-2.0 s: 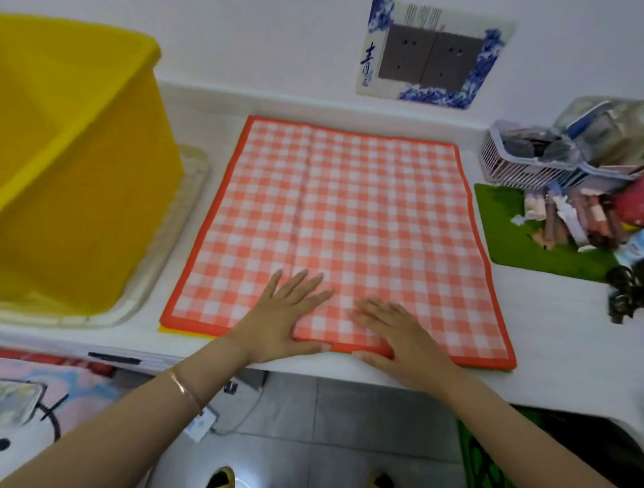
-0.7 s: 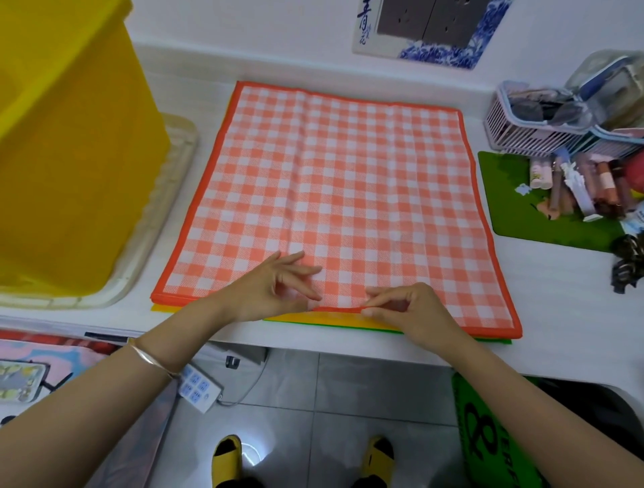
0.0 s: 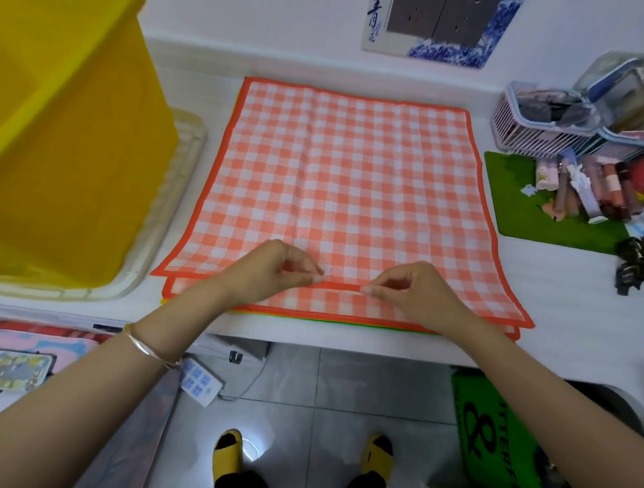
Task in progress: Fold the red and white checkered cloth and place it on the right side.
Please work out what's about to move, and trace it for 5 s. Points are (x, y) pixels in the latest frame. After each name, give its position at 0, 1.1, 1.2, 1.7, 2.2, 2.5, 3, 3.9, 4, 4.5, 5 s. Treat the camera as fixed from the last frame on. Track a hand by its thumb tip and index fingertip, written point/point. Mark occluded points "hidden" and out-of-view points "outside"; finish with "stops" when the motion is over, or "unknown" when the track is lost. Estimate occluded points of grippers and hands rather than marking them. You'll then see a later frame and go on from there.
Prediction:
left hand: (323, 281)/(325, 284) (306, 189)/(302, 185) (303, 183)/(301, 177) (342, 230)/(342, 202) (340, 229)/(342, 200) (339, 227)/(341, 197) (336, 229)/(339, 200) (296, 243)/(299, 199) (307, 276)/(324, 232) (301, 254)/(311, 247) (310, 260)/(309, 264)
right hand: (361, 289)/(358, 289) (386, 196)/(387, 199) (388, 194)/(388, 196) (376, 195)/(372, 183) (401, 241)/(409, 212) (437, 241)/(452, 217) (351, 212)/(355, 185) (346, 233)/(341, 205) (356, 258)/(347, 225) (390, 275)/(374, 253) (394, 282)/(380, 283)

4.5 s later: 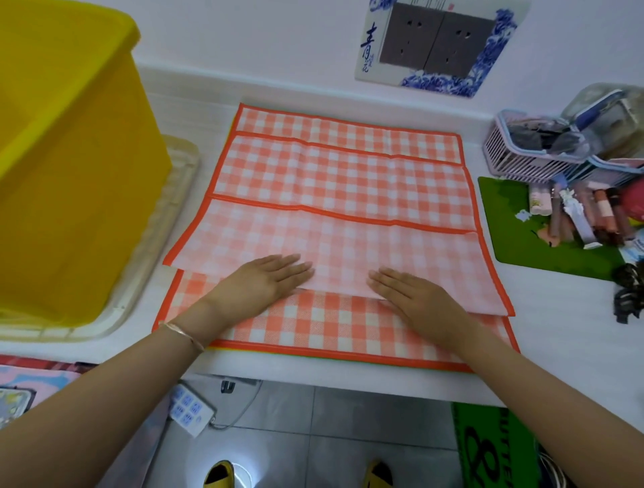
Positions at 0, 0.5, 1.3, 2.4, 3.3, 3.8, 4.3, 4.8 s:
red and white checkered cloth: (342, 221) (347, 238) (348, 233) (346, 240) (346, 239) (350, 242) (355, 240) (343, 241)
left hand: (296, 285)/(306, 276) (305, 294)/(304, 295) (307, 184)/(298, 189) (328, 228)/(329, 202) (327, 226)/(328, 202) (258, 229)/(248, 200) (243, 211)/(207, 181) (308, 211)/(292, 186)
right hand: (388, 304)/(371, 281) (392, 314)/(378, 314) (390, 197)/(392, 202) (343, 242)/(346, 221) (350, 221)/(355, 199) (346, 226)/(352, 203) (333, 235)/(332, 238) (357, 274)/(353, 275)

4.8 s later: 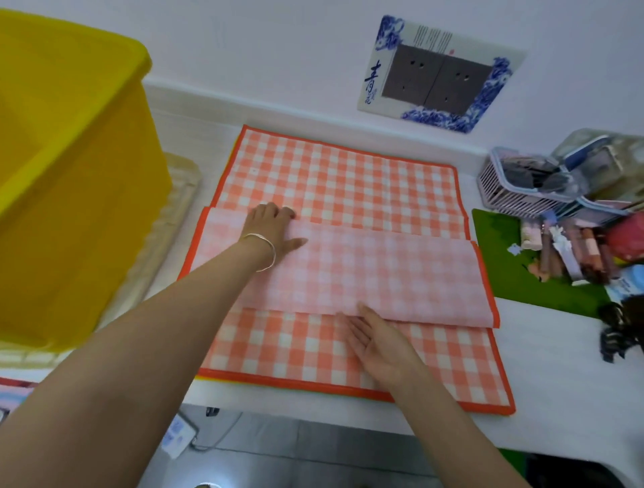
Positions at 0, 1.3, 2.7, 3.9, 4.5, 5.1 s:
red and white checkered cloth: (340, 270) (345, 262) (349, 226) (348, 226) (338, 250) (342, 290)
left hand: (306, 237)/(291, 211) (331, 310)/(340, 291) (327, 319)/(329, 280) (316, 299)/(319, 269) (301, 321)/(324, 302) (271, 323)/(319, 288)
right hand: (354, 306)/(349, 306) (381, 336)/(365, 318) (350, 314)/(352, 275) (379, 316)/(383, 282) (393, 340)/(389, 319) (378, 338)/(364, 303)

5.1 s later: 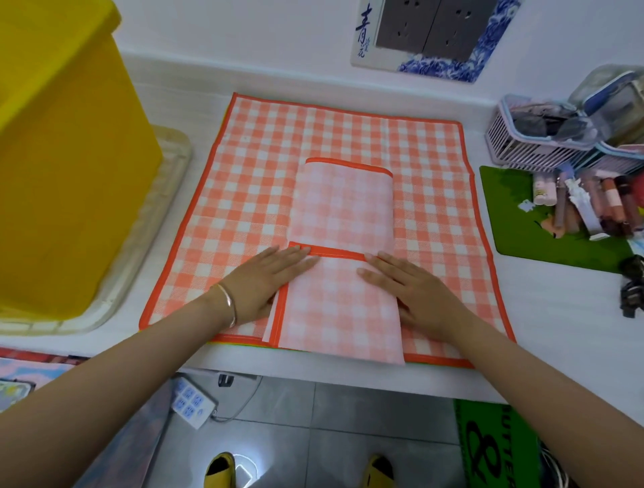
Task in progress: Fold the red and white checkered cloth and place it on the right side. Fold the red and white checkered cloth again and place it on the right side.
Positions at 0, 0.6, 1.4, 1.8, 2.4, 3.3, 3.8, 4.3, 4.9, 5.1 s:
red and white checkered cloth: (340, 254) (348, 199) (347, 205) (347, 204) (345, 205) (562, 251) (582, 276) (569, 282) (574, 275) (574, 275)
left hand: (269, 290)/(315, 252) (301, 226)/(296, 237) (302, 259)/(316, 245) (314, 263)/(316, 244) (301, 190)/(282, 191) (493, 229)/(481, 228) (523, 256)/(519, 255) (518, 258)/(503, 259) (489, 276)/(460, 248) (411, 303)/(398, 262)
right hand: (378, 300)/(363, 266) (387, 232)/(386, 236) (332, 257)/(331, 227) (339, 272)/(342, 231) (396, 214)/(403, 212) (608, 256)/(600, 251) (618, 280)/(608, 279) (601, 282)/(600, 286) (513, 290)/(512, 258) (448, 322)/(442, 281)

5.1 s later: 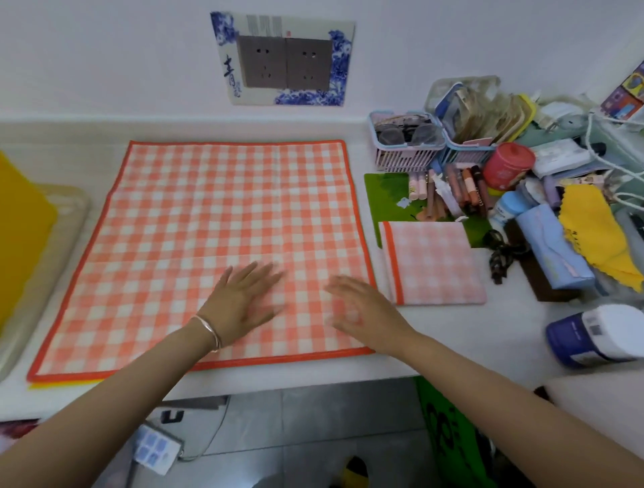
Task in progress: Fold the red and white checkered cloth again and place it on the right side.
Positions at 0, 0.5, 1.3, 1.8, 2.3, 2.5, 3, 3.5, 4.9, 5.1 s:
red and white checkered cloth: (223, 241) (241, 236) (243, 239) (261, 264) (266, 259) (264, 258) (260, 248) (253, 247) (270, 247) (264, 247)
left hand: (282, 307)/(284, 272) (234, 367)/(241, 306) (180, 304)/(127, 319) (163, 270)/(163, 268) (223, 267)/(226, 245) (232, 298)/(233, 261) (232, 290)/(231, 257) (231, 290)/(231, 258) (149, 307)/(141, 268) (170, 338)/(183, 282)
right hand: (325, 317)/(322, 282) (270, 364)/(260, 323) (269, 293)/(272, 308) (274, 262)/(281, 269) (289, 247)/(292, 247) (287, 248)/(288, 235) (241, 280)/(246, 255) (324, 272)/(327, 246) (245, 272)/(248, 249) (227, 303)/(235, 273)

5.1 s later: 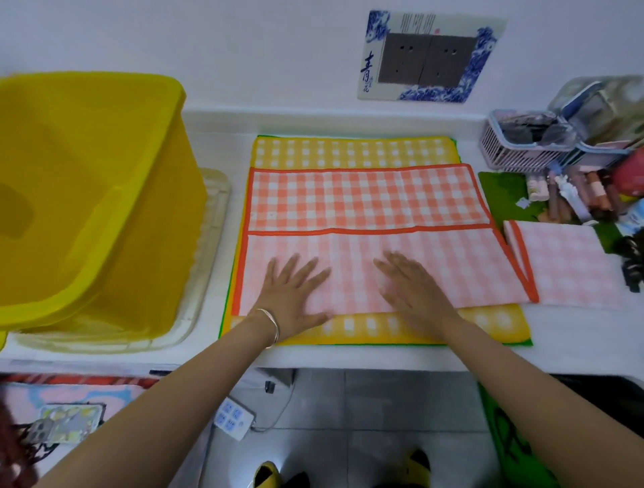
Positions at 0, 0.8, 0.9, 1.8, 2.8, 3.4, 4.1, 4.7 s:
left hand: (334, 313)/(329, 264) (325, 308)/(342, 276) (325, 299)/(333, 286) (314, 212)/(307, 213) (368, 232)/(359, 207) (361, 241)/(349, 216) (359, 240)/(349, 216) (311, 232)/(299, 210)
right hand: (379, 287)/(374, 259) (434, 301)/(408, 283) (432, 294)/(406, 278) (408, 224)/(425, 220) (397, 217)/(397, 211) (376, 237)/(373, 217) (428, 228)/(432, 206) (367, 228)/(371, 208)

